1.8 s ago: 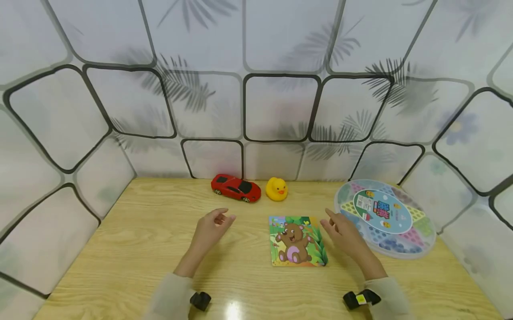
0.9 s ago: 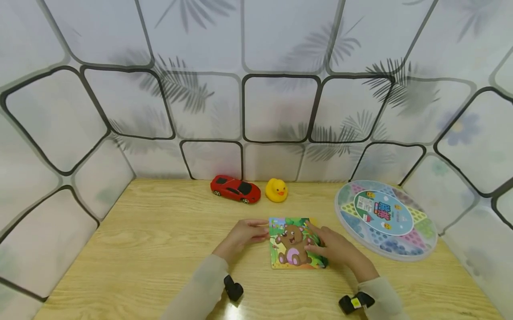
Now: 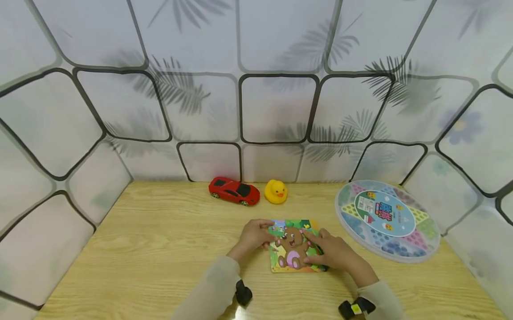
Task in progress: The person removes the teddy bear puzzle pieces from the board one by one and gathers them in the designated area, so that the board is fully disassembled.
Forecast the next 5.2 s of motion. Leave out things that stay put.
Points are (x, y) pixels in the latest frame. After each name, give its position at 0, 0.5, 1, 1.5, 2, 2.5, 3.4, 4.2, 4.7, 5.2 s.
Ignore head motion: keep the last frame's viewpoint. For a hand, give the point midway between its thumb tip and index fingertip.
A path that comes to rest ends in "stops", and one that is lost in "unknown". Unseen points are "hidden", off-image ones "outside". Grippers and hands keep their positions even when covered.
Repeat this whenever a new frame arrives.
blue and green corner puzzle piece: (277, 228) (278, 229) (277, 228) (277, 227) (278, 228) (278, 227) (275, 223) (218, 218) (209, 219) (211, 220)
left hand: (276, 231) (278, 232) (277, 233) (277, 232) (276, 230) (275, 223) (269, 220) (213, 214) (203, 214) (203, 215)

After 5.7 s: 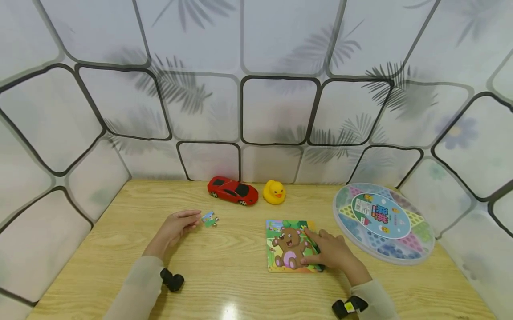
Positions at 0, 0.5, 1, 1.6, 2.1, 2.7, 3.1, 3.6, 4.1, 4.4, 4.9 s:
left hand: (201, 213) (214, 213) (244, 218) (272, 226) (277, 228) (276, 228) (279, 229) stops

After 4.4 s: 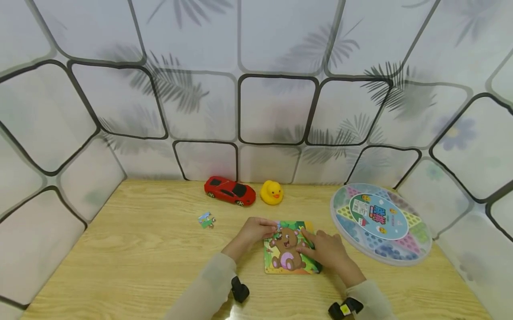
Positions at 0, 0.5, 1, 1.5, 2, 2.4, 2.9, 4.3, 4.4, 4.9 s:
green and brown bear-head puzzle piece: (288, 228) (288, 228) (288, 228) (288, 229) (288, 231) (279, 230) (252, 224) (228, 218) stops
left hand: (276, 227) (277, 226) (280, 225) (279, 225) (277, 226) (266, 225) (240, 220) (217, 210) (216, 208) (225, 209)

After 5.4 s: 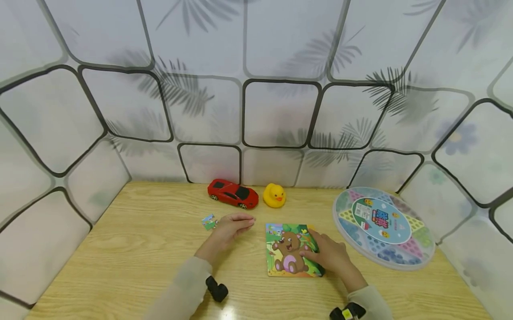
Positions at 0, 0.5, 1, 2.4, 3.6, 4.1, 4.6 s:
left hand: (253, 219) (284, 228) (294, 233) (299, 235) stops

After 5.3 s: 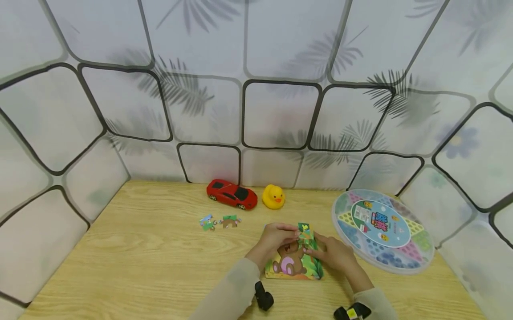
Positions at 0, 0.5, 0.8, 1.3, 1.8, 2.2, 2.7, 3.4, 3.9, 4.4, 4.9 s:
green and yellow corner puzzle piece: (305, 231) (288, 225) (269, 216) (252, 217) (251, 220) stops
left hand: (298, 230) (281, 224) (263, 217) (248, 216) (246, 217) (246, 215) (261, 227) (269, 239) (273, 247) stops

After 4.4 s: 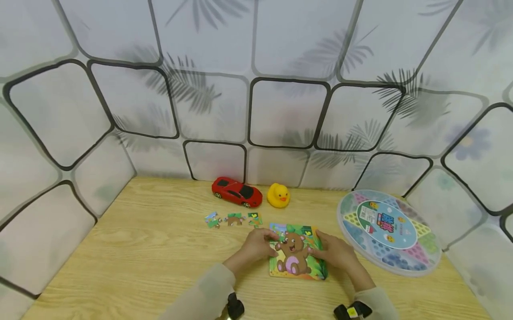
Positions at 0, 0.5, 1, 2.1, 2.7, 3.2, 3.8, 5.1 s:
brown and yellow bear-arm puzzle piece: (281, 247) (280, 247) (281, 247) (282, 246) (282, 247) (264, 249) (231, 242) (205, 239)
left hand: (279, 248) (280, 248) (281, 247) (279, 238) (276, 238) (257, 239) (224, 232) (200, 222)

